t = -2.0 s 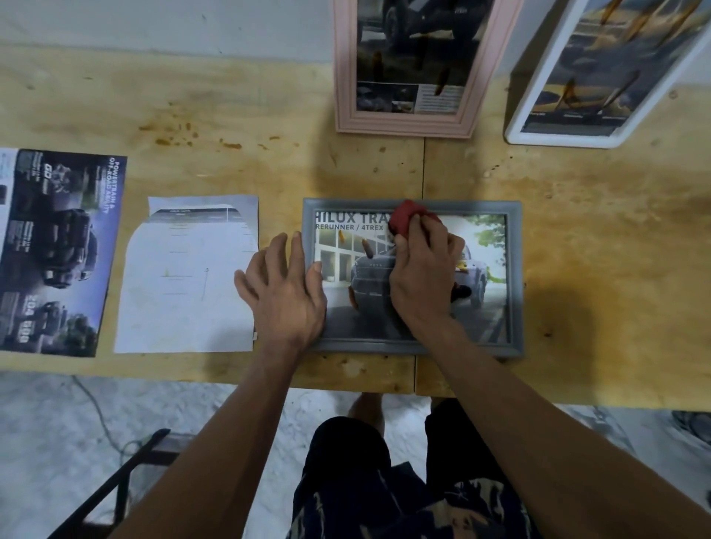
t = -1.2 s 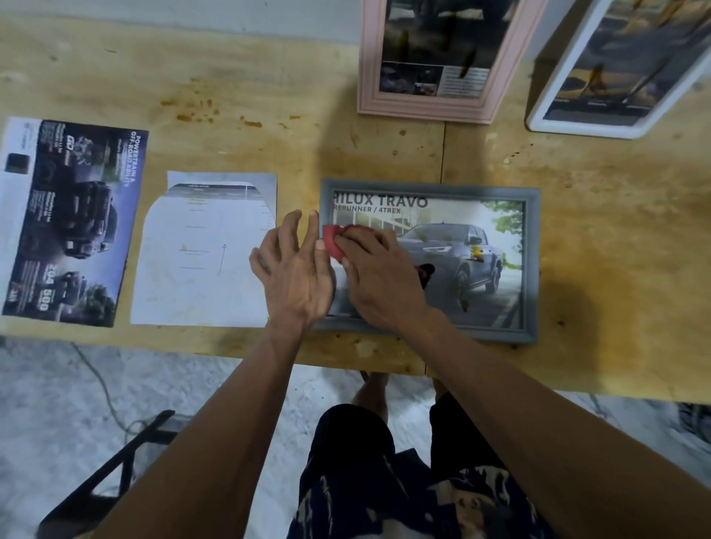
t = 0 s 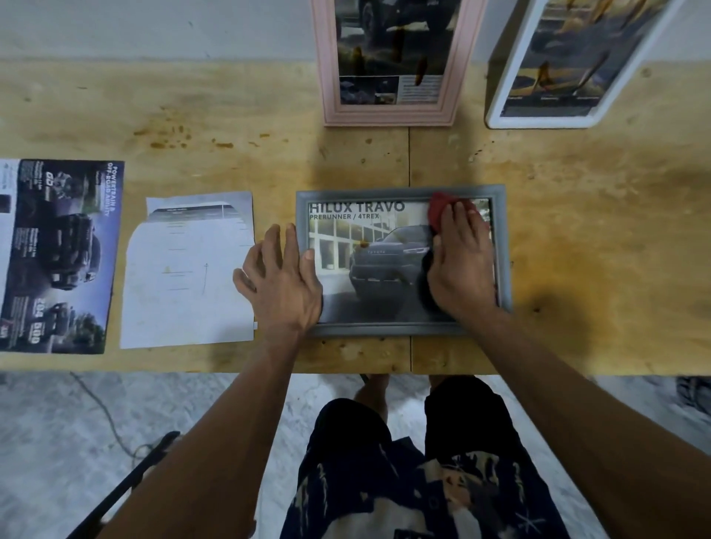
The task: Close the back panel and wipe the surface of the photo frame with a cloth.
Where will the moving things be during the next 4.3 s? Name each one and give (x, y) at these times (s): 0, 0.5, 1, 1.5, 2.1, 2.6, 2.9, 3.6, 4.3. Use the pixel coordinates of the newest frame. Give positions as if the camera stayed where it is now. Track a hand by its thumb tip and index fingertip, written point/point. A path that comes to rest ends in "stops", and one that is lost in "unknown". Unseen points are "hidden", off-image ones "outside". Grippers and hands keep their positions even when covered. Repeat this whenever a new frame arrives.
red cloth: (450, 212) (363, 230) (381, 317) (438, 220) (413, 297) (455, 248) (454, 289) (460, 209) (316, 233)
right hand: (443, 236)/(454, 211) (361, 260)/(355, 230) (389, 337)/(374, 314) (430, 246)/(432, 220) (433, 303)/(420, 290) (459, 286)/(445, 262) (459, 313)/(447, 301) (449, 236)/(453, 211) (312, 269)/(312, 243)

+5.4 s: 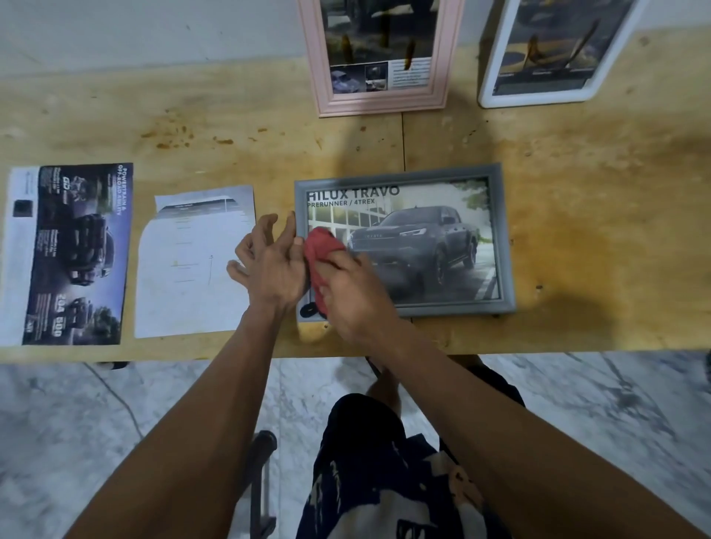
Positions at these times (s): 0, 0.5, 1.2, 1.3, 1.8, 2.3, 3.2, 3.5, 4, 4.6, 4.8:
gray rectangular photo frame: (403, 242) (403, 242) (403, 242) (403, 242) (403, 242) (399, 247) (362, 251) (337, 257) (126, 95) (138, 33) (139, 33)
red cloth: (323, 256) (413, 259) (472, 278) (483, 274) (548, 241) (560, 252) stops
left hand: (295, 239)/(296, 219) (303, 238)/(294, 220) (304, 241)/(296, 224) (304, 239)/(297, 224) (306, 238)/(300, 223) (310, 235)/(308, 251) (208, 242)/(237, 281) (178, 242)/(207, 261) outside (12, 43)/(17, 25) (18, 39)/(18, 18)
right hand: (323, 284)/(313, 264) (425, 292)/(418, 275) (499, 286)/(491, 285) (521, 286)/(508, 281) (544, 289)/(559, 243) (492, 254)/(509, 232) (502, 197)/(484, 209) (482, 212)/(462, 217) (260, 63)/(256, 48) (255, 24)/(265, 9) (257, 26)/(263, 12)

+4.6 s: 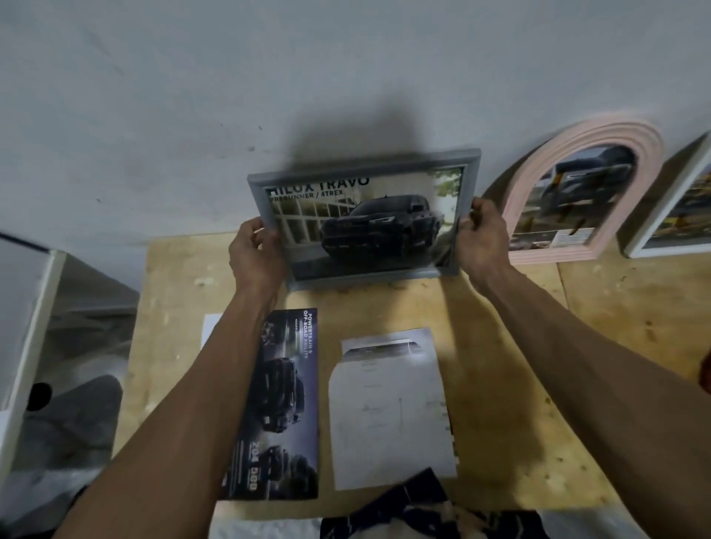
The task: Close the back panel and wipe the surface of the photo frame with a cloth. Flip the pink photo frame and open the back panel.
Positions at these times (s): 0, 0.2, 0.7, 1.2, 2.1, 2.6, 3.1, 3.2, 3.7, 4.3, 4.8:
pink arched photo frame: (578, 191) (578, 191) (578, 191) (578, 191) (568, 196) (610, 268) (630, 417) (641, 436) (617, 450) (595, 432) (583, 420)
brown arched back panel: hidden hidden hidden hidden hidden hidden hidden hidden (642, 456) (617, 445) (606, 433)
arched car brochure cutout with dashboard print: (575, 196) (575, 196) (575, 196) (575, 196) (556, 201) (587, 265) (594, 390) (602, 404) hidden hidden hidden
left hand: (267, 233)/(278, 221) (270, 228)/(278, 217) (271, 225)/(274, 216) (296, 235)/(277, 236) (515, 211)/(510, 205) (550, 274)/(568, 290) (570, 449)/(548, 431) (581, 471)/(566, 452) (551, 433)/(540, 440) (542, 465)/(522, 452) (556, 463)/(518, 435)
right hand: (469, 216)/(470, 201) (466, 216)/(464, 201) (465, 217)/(462, 203) (478, 239)/(478, 224) (644, 213)/(641, 181) (703, 239)/(680, 218) outside outside outside (693, 528)/(688, 467) (662, 480)/(669, 424)

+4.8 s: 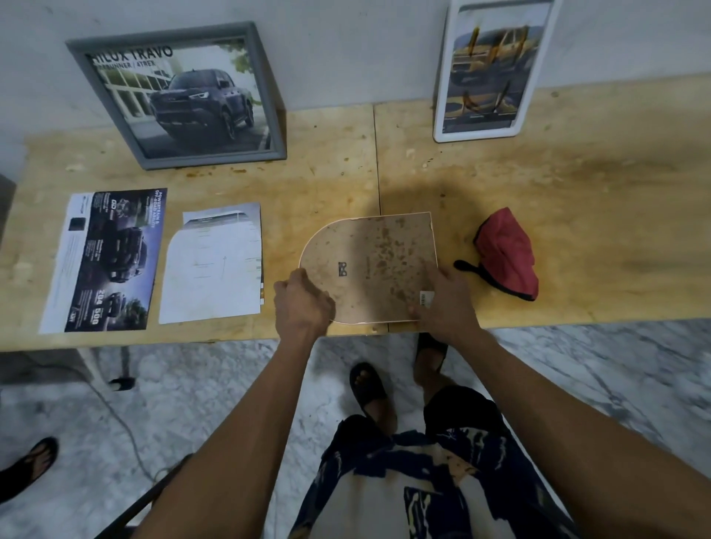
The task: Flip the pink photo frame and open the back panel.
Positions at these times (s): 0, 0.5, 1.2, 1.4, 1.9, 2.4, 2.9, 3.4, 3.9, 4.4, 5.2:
brown arched back panel: (371, 269) (369, 269) (355, 272) (352, 272) (338, 273) (346, 252) (357, 175) (358, 165) stops
arched car brochure cutout with dashboard print: hidden hidden hidden hidden (380, 304) (380, 304) (380, 304) (380, 304) (380, 304) (374, 274) (375, 272)
left hand: (325, 291)/(304, 274) (331, 280)/(298, 278) (320, 273)/(304, 282) (313, 274)/(292, 275) (295, 281)/(285, 274) (292, 260)/(286, 251) (313, 186)/(293, 174) (310, 172)/(303, 165) (309, 184)/(298, 178) (333, 275)/(320, 284) (327, 281)/(321, 283)
right hand: (409, 304)/(425, 263) (413, 305)/(426, 264) (413, 309)/(430, 259) (414, 296)/(424, 259) (419, 288)/(428, 269) (407, 243)/(414, 231) (414, 179)/(419, 164) (401, 161)/(406, 153) (403, 179)/(416, 162) (405, 270)/(407, 248) (404, 294)/(409, 265)

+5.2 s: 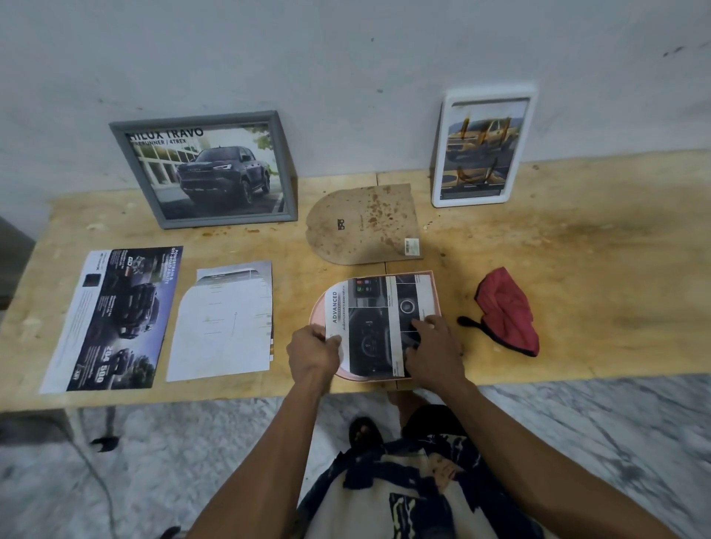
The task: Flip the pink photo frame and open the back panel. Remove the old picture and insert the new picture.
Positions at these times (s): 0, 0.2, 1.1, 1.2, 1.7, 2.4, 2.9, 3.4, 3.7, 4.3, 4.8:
arched car brochure cutout with dashboard print: (379, 326) (376, 325) (370, 304) (365, 300) (335, 320) (142, 327) (128, 320) (125, 320) (115, 318) stops
white-backed arched picture: (221, 325) (221, 325) (221, 325) (221, 325) (221, 325) (221, 325) (221, 325) (221, 325) (213, 326) (226, 325) (244, 309)
left hand: (337, 338)/(331, 340) (331, 337)/(327, 336) (310, 298)/(308, 296) (303, 287)/(302, 283) (308, 340)/(281, 339) (70, 345)/(44, 342) (68, 329)/(62, 314) (89, 324)/(79, 307) (164, 320)/(164, 312) (187, 320)/(179, 324) (210, 330)/(198, 325)
right hand: (412, 351)/(415, 322) (411, 351)/(410, 324) (413, 296)/(423, 276) (409, 277)/(420, 250) (387, 291)/(382, 294) (166, 324)/(164, 323) (148, 317)/(136, 314) (171, 312)/(175, 308) (241, 325)/(261, 308) (260, 328)/(273, 320) (294, 297)/(319, 287)

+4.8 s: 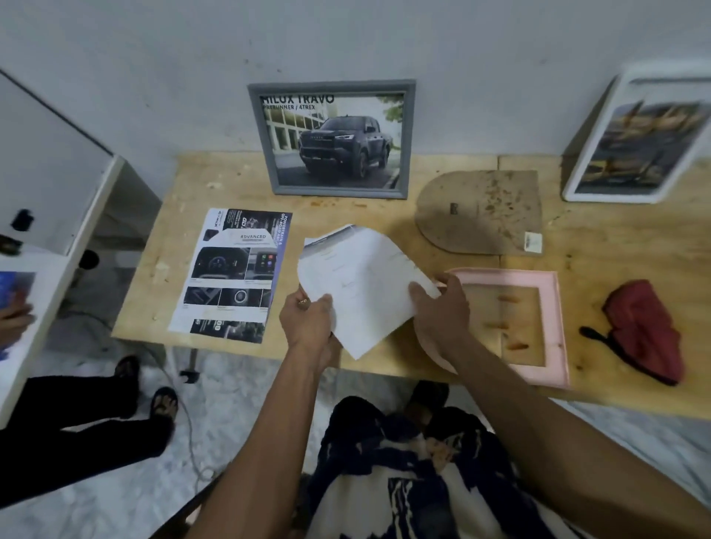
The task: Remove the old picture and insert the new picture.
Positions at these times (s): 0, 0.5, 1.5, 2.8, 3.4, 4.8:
brown arched back panel: (481, 212) (481, 212) (481, 212) (481, 212) (480, 209) (494, 296)
white-backed arched picture: (362, 286) (440, 345) (472, 326) (467, 317) (464, 353) (464, 353)
left hand: (330, 301)/(321, 295) (412, 384)/(397, 362) (448, 327)/(434, 315) (460, 349)/(442, 307) (457, 236)/(431, 238) (446, 291)/(426, 287)
right hand: (416, 282)/(437, 274) (482, 384)/(508, 356) (549, 328)/(557, 311) (524, 354)/(533, 318) (542, 243)/(552, 228) (552, 297)/(585, 284)

